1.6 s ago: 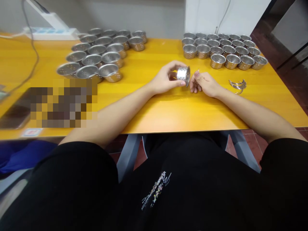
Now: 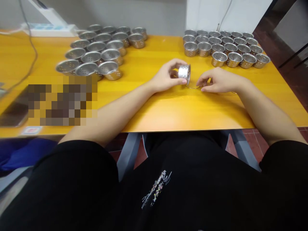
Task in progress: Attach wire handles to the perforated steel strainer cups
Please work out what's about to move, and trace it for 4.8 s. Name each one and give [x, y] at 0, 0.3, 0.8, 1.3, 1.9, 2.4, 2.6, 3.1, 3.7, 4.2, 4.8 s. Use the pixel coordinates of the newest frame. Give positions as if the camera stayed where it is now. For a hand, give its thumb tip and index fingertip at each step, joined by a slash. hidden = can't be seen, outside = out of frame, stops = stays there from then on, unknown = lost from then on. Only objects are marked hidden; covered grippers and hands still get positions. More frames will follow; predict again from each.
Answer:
perforated steel strainer cup: [184, 73] [184, 73] [183, 71] [183, 71] [185, 77] [182, 80] [182, 80] [182, 80] [182, 80] [185, 79] [185, 81]
curved wire handle: [195, 87] [192, 87] [196, 85] [195, 82] [200, 71] [196, 68] [196, 71] [196, 74] [200, 70] [198, 69] [194, 77]
left hand: [185, 85]/[185, 67] [186, 85]/[185, 66] [185, 83]/[184, 65] [185, 82]/[183, 66] [184, 86]/[182, 72] [188, 84]/[187, 63] [194, 73]/[190, 72] [193, 73]/[191, 75] [185, 85]/[184, 57] [188, 96]/[188, 72] [187, 99]/[190, 75]
right hand: [200, 91]/[197, 87] [198, 91]/[195, 88] [206, 90]/[204, 84] [200, 93]/[200, 86] [204, 84]/[212, 68] [194, 83]/[207, 68] [199, 84]/[207, 70] [186, 79]/[194, 79] [192, 63]/[202, 72] [193, 63]/[203, 75] [190, 71]/[201, 84]

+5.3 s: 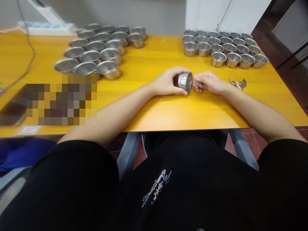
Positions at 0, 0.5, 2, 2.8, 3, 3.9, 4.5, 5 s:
left hand: [186, 100]/[190, 75] [187, 100]/[190, 75] [188, 99]/[192, 74] [188, 99]/[192, 74] [188, 99]/[193, 74] [190, 95]/[195, 71] [191, 95]/[194, 72] [187, 89]/[186, 70]
right hand: [190, 74]/[202, 86] [186, 73]/[201, 87] [184, 82]/[196, 91] [184, 81]/[194, 89] [184, 80]/[195, 89] [180, 79]/[193, 89] [183, 79]/[196, 88] [186, 84]/[188, 84]

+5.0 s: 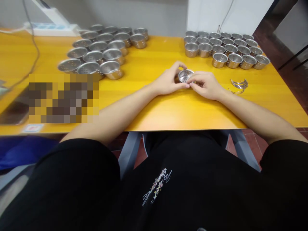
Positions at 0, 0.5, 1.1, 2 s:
perforated steel strainer cup: [186, 77] [189, 75] [205, 58] [205, 58]
left hand: [189, 89]/[187, 70] [189, 92]/[187, 63] [188, 93]/[187, 63] [189, 92]/[190, 73]
right hand: [187, 84]/[189, 84] [189, 80]/[187, 78] [190, 78]/[190, 63] [195, 80]/[193, 70]

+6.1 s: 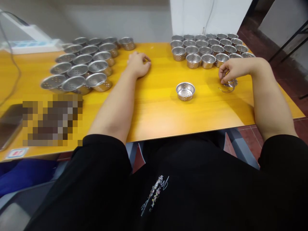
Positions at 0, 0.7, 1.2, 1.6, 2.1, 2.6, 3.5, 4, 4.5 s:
curved wire handle: hidden hidden hidden hidden hidden [230, 87] [229, 81] [195, 80] [191, 77]
left hand: [149, 63]/[150, 61] [149, 63]/[150, 61] [149, 63]/[150, 60] [149, 63]/[150, 60] [148, 63]/[149, 60] [149, 63]/[150, 60] [162, 48]/[155, 48] [191, 97]/[185, 66] [186, 100]/[186, 79]
right hand: [220, 81]/[221, 80] [208, 89]/[213, 82] [224, 75]/[219, 73] [228, 80]/[220, 80] [241, 84]/[237, 85] [231, 96]/[231, 91] [228, 90]/[236, 83] [202, 81]/[202, 73] [192, 86]/[187, 80]

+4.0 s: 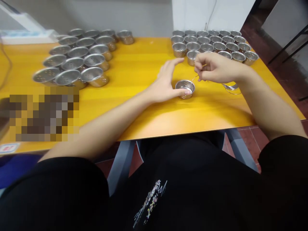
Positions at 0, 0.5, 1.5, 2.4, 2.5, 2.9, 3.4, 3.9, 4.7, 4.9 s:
perforated steel strainer cup: [185, 89] [185, 84] [181, 81] stops
curved wire handle: [196, 76] [192, 74] [192, 72] [190, 75] [190, 74] [189, 82] stops
left hand: [192, 95]/[186, 62] [186, 97]/[186, 76] [183, 94]/[184, 73] [185, 94]/[184, 74] [185, 94]/[184, 73] [183, 93]/[184, 72] [182, 93]/[183, 70] [182, 94]/[185, 73] stops
right hand: [203, 78]/[204, 69] [192, 83]/[188, 77] [190, 70]/[189, 70] [188, 71]/[187, 71] [188, 71]/[187, 71] [183, 81]/[185, 81] [190, 76]/[193, 82] [186, 79]/[193, 84] [185, 81]/[193, 88] [185, 82]/[193, 90]

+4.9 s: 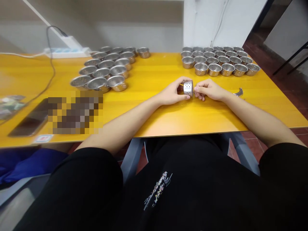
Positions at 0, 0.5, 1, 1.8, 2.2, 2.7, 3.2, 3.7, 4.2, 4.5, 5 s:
left hand: [190, 100]/[191, 82] [191, 102]/[192, 83] [196, 98]/[193, 83] [192, 100]/[196, 83] [193, 100]/[196, 83] [192, 99]/[195, 82] [192, 97]/[196, 83] [194, 97]/[195, 82] [191, 97]/[195, 81] [192, 97]/[194, 81] [190, 96]/[194, 81]
right hand: [192, 89]/[198, 96] [189, 91]/[194, 99] [187, 95]/[197, 100] [189, 91]/[200, 98] [190, 91]/[200, 97] [186, 91]/[196, 98] [191, 90]/[198, 98] [191, 92]/[200, 96] [190, 91]/[198, 97] [187, 91]/[194, 98] [189, 90]/[197, 96]

